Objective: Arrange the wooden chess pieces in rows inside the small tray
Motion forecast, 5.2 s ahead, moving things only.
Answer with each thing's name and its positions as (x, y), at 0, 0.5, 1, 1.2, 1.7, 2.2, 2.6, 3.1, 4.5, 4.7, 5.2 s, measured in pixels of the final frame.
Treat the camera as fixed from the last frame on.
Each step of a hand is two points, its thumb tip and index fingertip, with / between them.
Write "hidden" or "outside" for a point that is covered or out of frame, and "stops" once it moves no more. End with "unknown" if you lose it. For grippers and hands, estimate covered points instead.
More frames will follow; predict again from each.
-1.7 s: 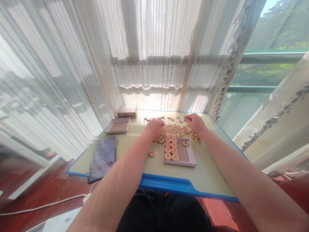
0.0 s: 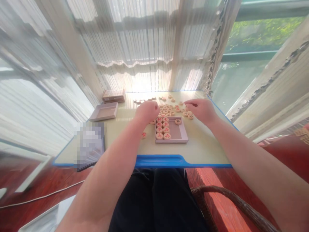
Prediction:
round wooden chess piece with dark character: (186, 105) (180, 127) (177, 129) (177, 129) (177, 129) (178, 126) stops
left hand: (158, 107)/(156, 110) (159, 106)/(156, 110) (159, 106)/(156, 111) (159, 106)/(156, 112) (159, 107)/(155, 114) (159, 108)/(155, 114) (159, 108)/(155, 114) (159, 108)/(155, 114) (159, 107)/(156, 113) (159, 103)/(156, 110) (146, 105)/(147, 110)
right hand: (188, 104)/(184, 104) (180, 130)/(171, 130) (178, 131)/(175, 131) (177, 132)/(177, 131) (179, 131)/(178, 130) (180, 127)/(180, 129) (180, 127)/(179, 127) (179, 127)/(179, 127) (182, 114)/(179, 114) (185, 111)/(183, 111) (187, 110)/(185, 107)

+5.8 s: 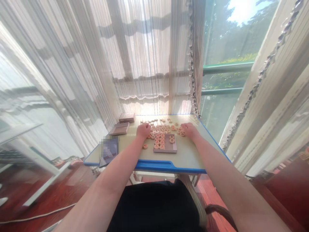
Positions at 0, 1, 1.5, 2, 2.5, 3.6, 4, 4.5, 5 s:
left hand: (149, 125)/(149, 129) (154, 126)/(154, 128) stops
right hand: (183, 124)/(181, 128) (183, 121)/(185, 125) (166, 119)/(166, 119) (170, 119)/(169, 115) (181, 125)/(179, 124) (190, 133)/(193, 135) (184, 127)/(184, 127) (180, 128)/(180, 129) (181, 132)/(179, 129)

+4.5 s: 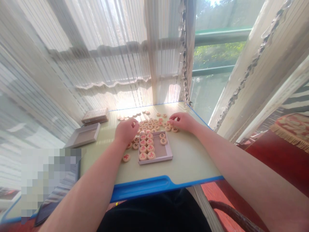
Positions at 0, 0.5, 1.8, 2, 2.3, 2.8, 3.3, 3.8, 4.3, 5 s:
round wooden chess piece with dark character: (171, 122) (171, 123) (171, 124) (171, 123) (166, 128) (163, 133) stops
right hand: (170, 122)/(170, 122) (172, 127)/(169, 122) (172, 128)/(170, 125) (171, 127)/(170, 123) (168, 132)/(165, 129) (166, 136)/(163, 133) (164, 136)/(162, 134) (166, 136)/(161, 136) (170, 120)/(170, 116) (168, 124)/(167, 121)

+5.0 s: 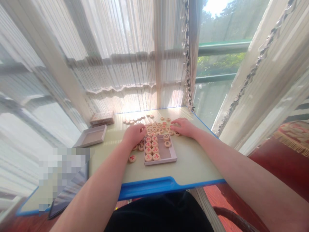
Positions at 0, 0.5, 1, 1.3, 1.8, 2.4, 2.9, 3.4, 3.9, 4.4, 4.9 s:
left hand: (145, 129)/(145, 130) (146, 129)/(146, 131) (146, 130)/(146, 131) (146, 129)/(146, 131) (147, 130)/(146, 132) (147, 130)/(146, 132) (146, 129)/(145, 132) (140, 125)/(142, 126) (147, 130)/(150, 130) (147, 131)/(150, 130) (140, 131)/(148, 128)
right hand: (172, 127)/(171, 124) (170, 129)/(169, 126) (172, 131)/(171, 130) (172, 134)/(171, 131) (173, 132)/(169, 128) stops

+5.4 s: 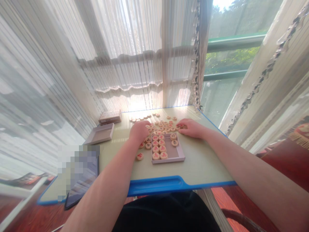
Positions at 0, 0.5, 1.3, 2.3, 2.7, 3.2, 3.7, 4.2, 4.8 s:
left hand: (143, 128)/(150, 125) (149, 127)/(153, 126) (143, 131)/(150, 126) (137, 128)/(140, 122) (139, 127)/(143, 123) (141, 127)/(144, 124) (150, 128)/(148, 125) (151, 131)/(150, 128) (152, 132)/(150, 130)

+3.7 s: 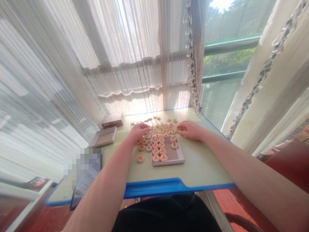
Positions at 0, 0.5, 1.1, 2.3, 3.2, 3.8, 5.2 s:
round wooden chess piece: hidden hidden (148, 133) (149, 131) (167, 138) (173, 143) (174, 143)
left hand: (150, 131)/(148, 128) (152, 134)/(151, 131) (152, 135)/(151, 133) (152, 134)/(151, 131) (171, 141)/(172, 134) (178, 147)/(176, 145) (156, 129)/(153, 128)

